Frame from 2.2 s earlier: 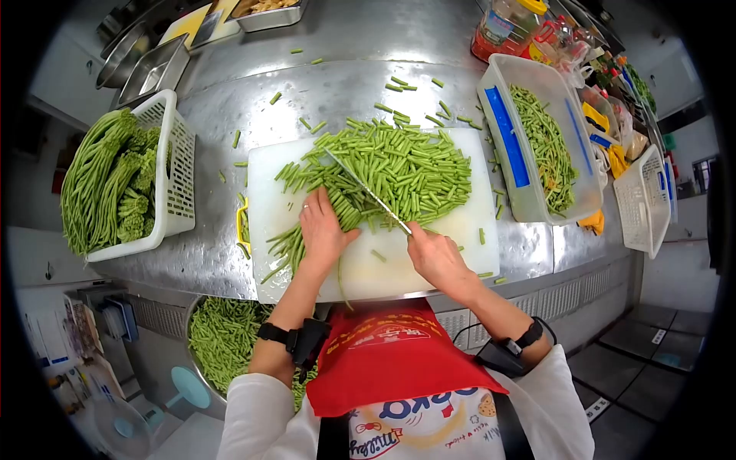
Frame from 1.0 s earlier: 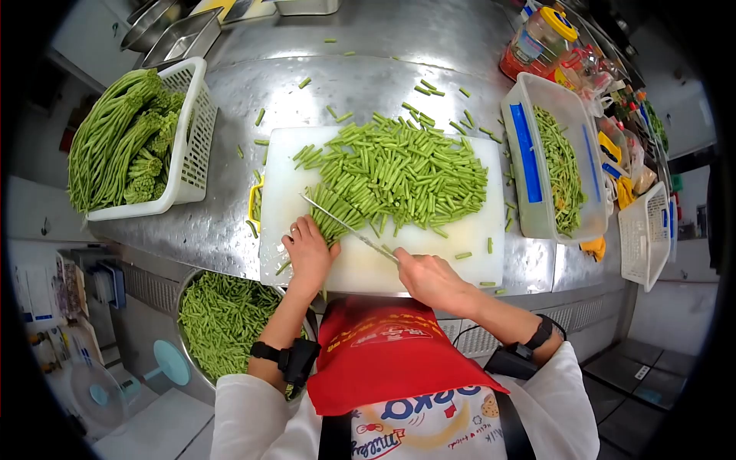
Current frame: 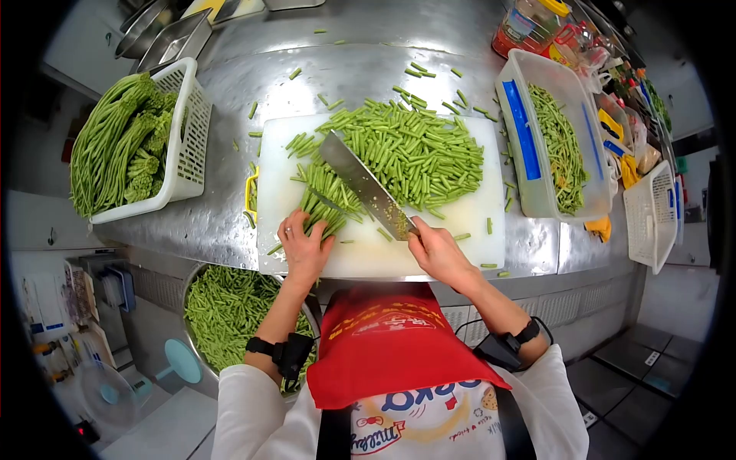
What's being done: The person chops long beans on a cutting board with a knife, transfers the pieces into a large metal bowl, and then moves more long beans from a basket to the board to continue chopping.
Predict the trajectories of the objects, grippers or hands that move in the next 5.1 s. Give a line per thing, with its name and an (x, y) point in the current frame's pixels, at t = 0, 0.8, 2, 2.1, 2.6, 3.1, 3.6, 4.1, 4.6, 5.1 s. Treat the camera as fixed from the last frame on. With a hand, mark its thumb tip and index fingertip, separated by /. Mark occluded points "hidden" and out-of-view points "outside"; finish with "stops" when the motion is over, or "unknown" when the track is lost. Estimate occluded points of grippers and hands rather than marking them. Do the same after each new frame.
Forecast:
cleaver with wooden handle: (368, 190) (397, 190) (453, 200) (449, 192) (343, 210) (300, 219) (308, 218) (307, 234) (313, 235) (303, 235)
bunch of long beans: (314, 221) (322, 225) (434, 247) (434, 247) (308, 232) (300, 232) (295, 237) (296, 237) (296, 245) (299, 245)
left hand: (331, 237)/(325, 228) (333, 228)/(329, 223) (536, 123)/(506, 82) (430, 124)/(398, 84) (331, 249)/(298, 222) (314, 244)/(301, 229) (313, 248)/(286, 229) (305, 249)/(298, 244) (308, 259)/(289, 247) (299, 255)/(296, 252)
right hand: (410, 239)/(410, 227) (434, 240)/(433, 231) (472, 249)/(469, 242) (470, 247)/(466, 238) (396, 254)/(397, 245) (355, 250)/(355, 242) (366, 255)/(364, 244) (355, 259)/(354, 250) (374, 265)/(370, 254) (358, 258)/(357, 249)

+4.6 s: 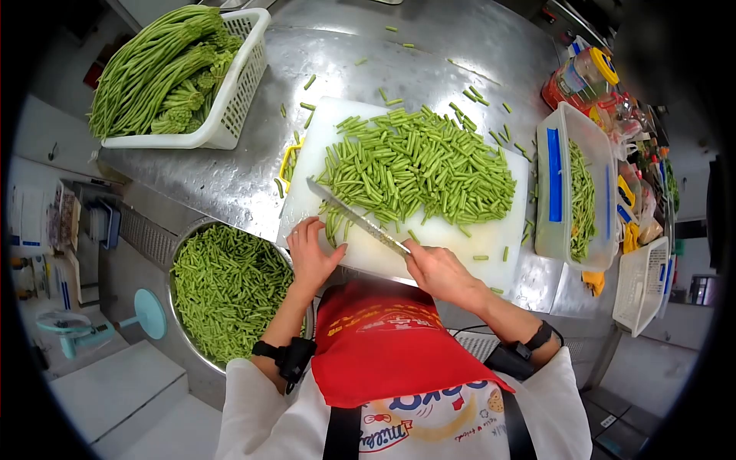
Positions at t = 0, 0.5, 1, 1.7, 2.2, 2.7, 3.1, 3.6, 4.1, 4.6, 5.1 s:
cleaver with wooden handle: (359, 219) (344, 217) (362, 226) (496, 217) (520, 208) (503, 212) (480, 207) (472, 207) (407, 218) (243, 269) (243, 269)
pile of chopped green beans: (422, 167) (422, 167) (422, 167) (422, 167) (422, 172) (407, 169) (405, 168) (400, 161) (391, 164) stops
left hand: (337, 243)/(322, 225) (327, 237)/(326, 233) (325, 248)/(313, 243) (392, 192)/(380, 166) (467, 191)/(464, 146) (478, 199)/(462, 148) (483, 190)/(462, 146) (479, 174)/(455, 140) (404, 181)/(366, 148) (236, 271)/(208, 269) (218, 313)/(202, 300)
right hand: (412, 262)/(410, 251) (394, 253)/(394, 244) (414, 266)/(412, 253) (499, 272)/(495, 272) (516, 255)/(522, 249) (495, 253)/(493, 259) (467, 234)/(468, 235) (470, 222)/(471, 220) (405, 240)/(406, 236) (267, 296)/(267, 297) (273, 295)/(274, 292)

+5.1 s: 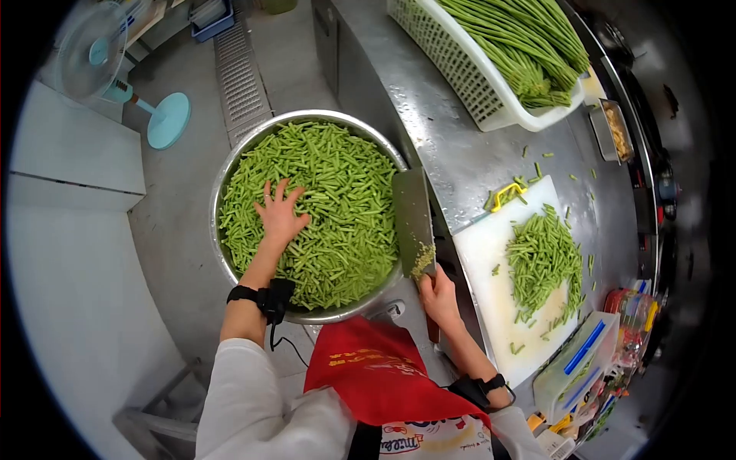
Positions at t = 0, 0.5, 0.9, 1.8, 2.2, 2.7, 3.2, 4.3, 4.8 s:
cleaver with wooden handle: (414, 227) (421, 227) (560, 269) (585, 298) (579, 320) (550, 329) (547, 315) (464, 281) (387, 210)
pile of chopped green beans: (543, 262) (543, 262) (543, 262) (529, 256) (535, 263) (535, 267) (538, 252) (438, 209) (552, 252)
left hand: (304, 219)/(301, 191) (282, 250)/(263, 223) (367, 208)/(366, 196) (570, 287)/(574, 273) (526, 299)/(565, 260) (537, 311)/(562, 274) (561, 302)/(571, 281) (470, 253)/(460, 226) (271, 198)/(271, 192)
right hand: (424, 275)/(423, 272) (430, 279)/(428, 275) (537, 322)/(537, 321) (567, 333)/(572, 328) (563, 353)/(562, 352) (532, 353)/(531, 352) (537, 325)/(537, 323) (458, 288)/(456, 287) (411, 266)/(411, 263)

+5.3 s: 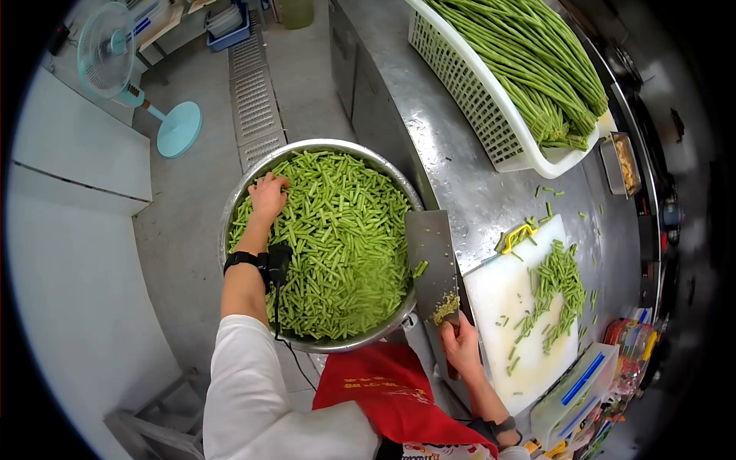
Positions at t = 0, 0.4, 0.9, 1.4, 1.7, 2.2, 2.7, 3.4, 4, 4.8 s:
cleaver with wooden handle: (432, 268) (429, 270) (427, 278) (427, 285) (471, 288) (595, 339) (587, 317) (557, 371) (557, 330) (545, 314)
pile of chopped green beans: (557, 290) (557, 290) (557, 290) (557, 290) (557, 290) (557, 290) (555, 298) (531, 301) (536, 297) (532, 283)
left hand: (282, 196)/(285, 188) (277, 200)/(271, 193) (276, 240)/(278, 241) (263, 263)/(265, 263) (177, 296)/(154, 276) (566, 274)/(583, 245) (568, 303)/(572, 286) (533, 349)/(562, 329) (551, 331)/(569, 302) (554, 310)/(564, 288)
right hand: (444, 324)/(443, 324) (441, 323)/(440, 323) (441, 331)/(439, 329) (441, 336)/(439, 335) (476, 344)/(472, 342) (579, 368)/(581, 364) (572, 352)/(577, 345) (541, 398)/(539, 397) (539, 354)/(538, 352) (527, 338)/(526, 336)

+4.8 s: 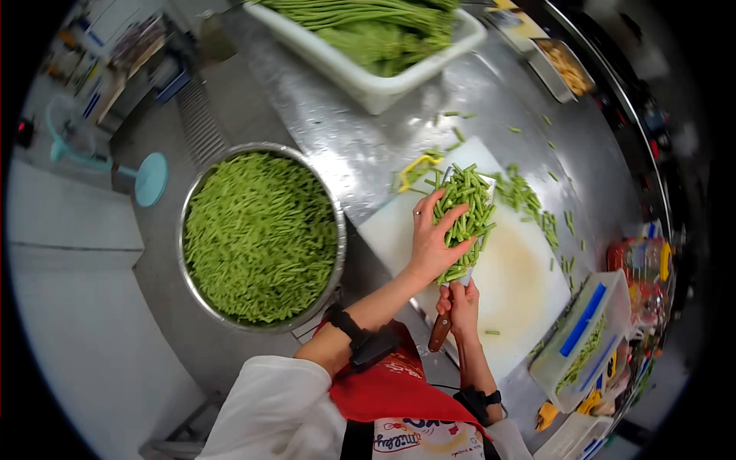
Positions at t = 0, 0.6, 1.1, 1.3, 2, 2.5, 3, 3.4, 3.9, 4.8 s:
cleaver with wooden handle: (469, 247) (321, 216) (536, 221) (515, 192) (509, 207) (514, 278) (474, 272) (450, 248) (299, 228) (492, 243)
pile of chopped green beans: (462, 219) (492, 201) (492, 201) (489, 192) (450, 217) (446, 240) (440, 245) (442, 223) (285, 248) hidden
left hand: (467, 238)/(463, 207) (230, 240)/(212, 224) (431, 255)/(428, 213) (451, 228)/(446, 187) (476, 201)/(479, 176) (463, 269)/(483, 221) (447, 273)/(471, 228) (465, 254)/(467, 218) (270, 236)/(254, 221) (249, 297)/(238, 275)
right hand: (452, 280)/(450, 279) (335, 271)/(335, 274) (537, 263)/(540, 256) (532, 244)/(534, 236) (529, 262)/(532, 253) (511, 326)/(505, 328) (463, 314)/(459, 311) (440, 291)/(437, 288) (322, 275)/(321, 276) (477, 303)/(492, 289)

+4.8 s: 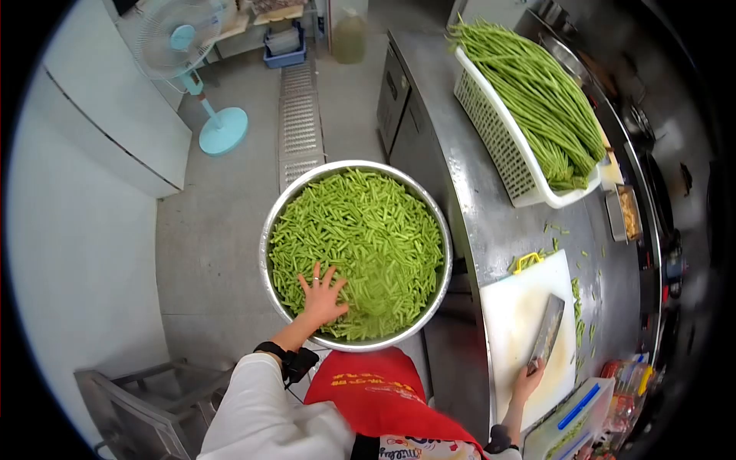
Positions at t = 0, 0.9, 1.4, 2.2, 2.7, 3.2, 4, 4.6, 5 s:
white basket of long beans: (527, 115) (527, 115) (527, 115) (527, 115) (527, 115) (527, 115) (547, 114) (584, 137) (579, 122)
left hand: (347, 308)/(344, 284) (214, 369)/(215, 367) (174, 296)/(176, 295) (186, 184)/(188, 189) (266, 89)/(269, 90) (394, 49)/(403, 53) (496, 66)/(495, 77) (551, 125)/(553, 131) (465, 132)/(466, 141)
right hand: (529, 370)/(542, 361) (346, 264)/(380, 241) (293, 252)/(327, 232) (321, 220)/(343, 217) (369, 173)/(383, 176) (462, 91)/(469, 102) (537, 125)/(535, 133) (490, 164)/(496, 176) (353, 228)/(353, 242)

